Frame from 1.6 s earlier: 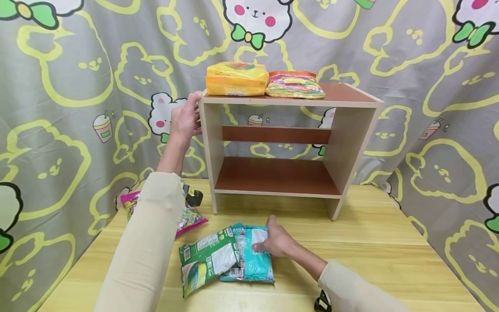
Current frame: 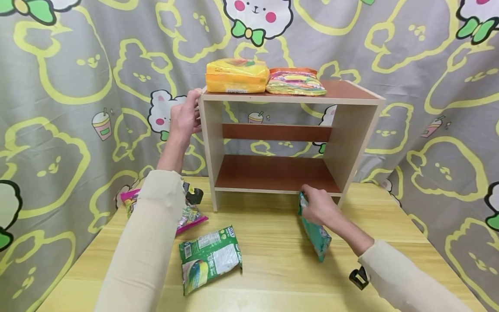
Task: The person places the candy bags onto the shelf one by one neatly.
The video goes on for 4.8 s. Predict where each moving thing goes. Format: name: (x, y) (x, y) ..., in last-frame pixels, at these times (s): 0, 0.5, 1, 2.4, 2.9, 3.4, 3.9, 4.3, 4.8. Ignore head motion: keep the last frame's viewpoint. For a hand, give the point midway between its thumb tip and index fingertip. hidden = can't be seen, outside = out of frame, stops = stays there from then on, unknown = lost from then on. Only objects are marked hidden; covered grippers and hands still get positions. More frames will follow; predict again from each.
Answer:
teal Fox's candy bag: (314, 228) (306, 233) (300, 239) (295, 239) stops
right hand: (304, 202) (292, 207) (281, 213) (306, 218) (306, 233) (306, 233) (307, 227) (306, 224) (302, 225)

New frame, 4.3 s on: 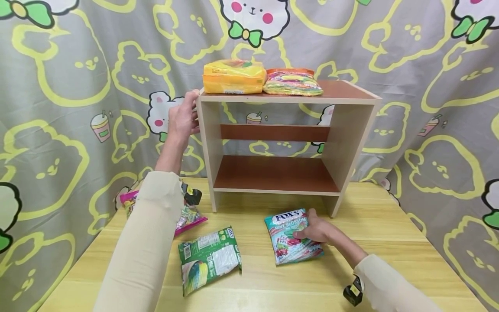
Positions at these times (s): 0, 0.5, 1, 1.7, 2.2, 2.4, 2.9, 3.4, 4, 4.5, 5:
teal Fox's candy bag: (293, 237) (293, 237) (293, 237) (292, 236) (290, 233) (291, 229) (294, 222) (299, 207) (319, 168) (339, 128) hidden
right hand: (305, 224) (301, 224) (298, 229) (301, 224) (299, 221) (299, 217) (301, 214) (306, 195) (328, 157) (348, 101) unknown

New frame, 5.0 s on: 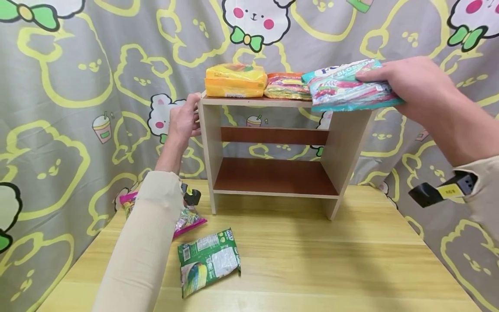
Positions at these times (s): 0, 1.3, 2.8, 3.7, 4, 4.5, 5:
teal Fox's candy bag: hidden (327, 82) (322, 86) (320, 85) (320, 85) (317, 83) (315, 82)

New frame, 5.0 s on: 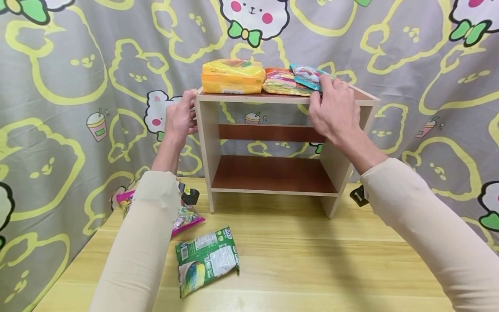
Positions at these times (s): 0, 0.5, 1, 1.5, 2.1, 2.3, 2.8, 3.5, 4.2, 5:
teal Fox's candy bag: (315, 78) (316, 79) (316, 80) (320, 82) (325, 83) stops
right hand: (319, 81) (319, 84) (322, 80) (326, 86) (331, 94) (317, 110) (280, 167) (247, 212) (229, 239) (225, 247)

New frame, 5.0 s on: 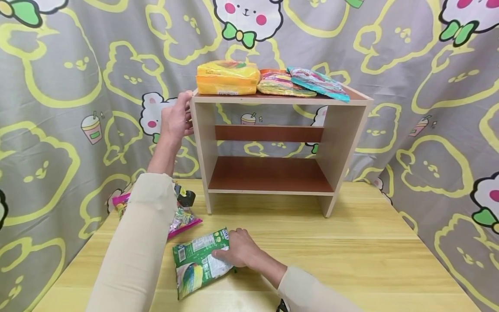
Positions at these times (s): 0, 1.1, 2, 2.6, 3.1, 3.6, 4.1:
green Fox's candy bag: (203, 262) (235, 251) (262, 245) (266, 241) (279, 231) (279, 211) (282, 233)
right hand: (222, 247) (250, 238) (277, 233) (281, 223) (286, 210) (284, 208) (271, 240)

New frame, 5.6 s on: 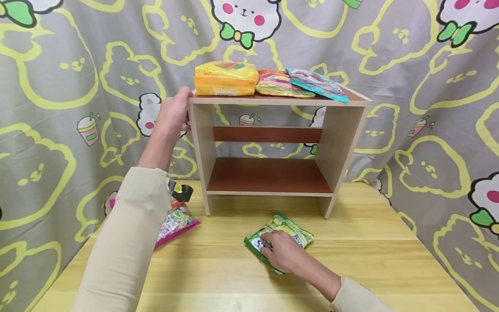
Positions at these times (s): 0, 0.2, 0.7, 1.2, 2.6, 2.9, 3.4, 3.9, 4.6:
right hand: (261, 247) (261, 246) (261, 245) (261, 243) (280, 235) (281, 236) (283, 246) stops

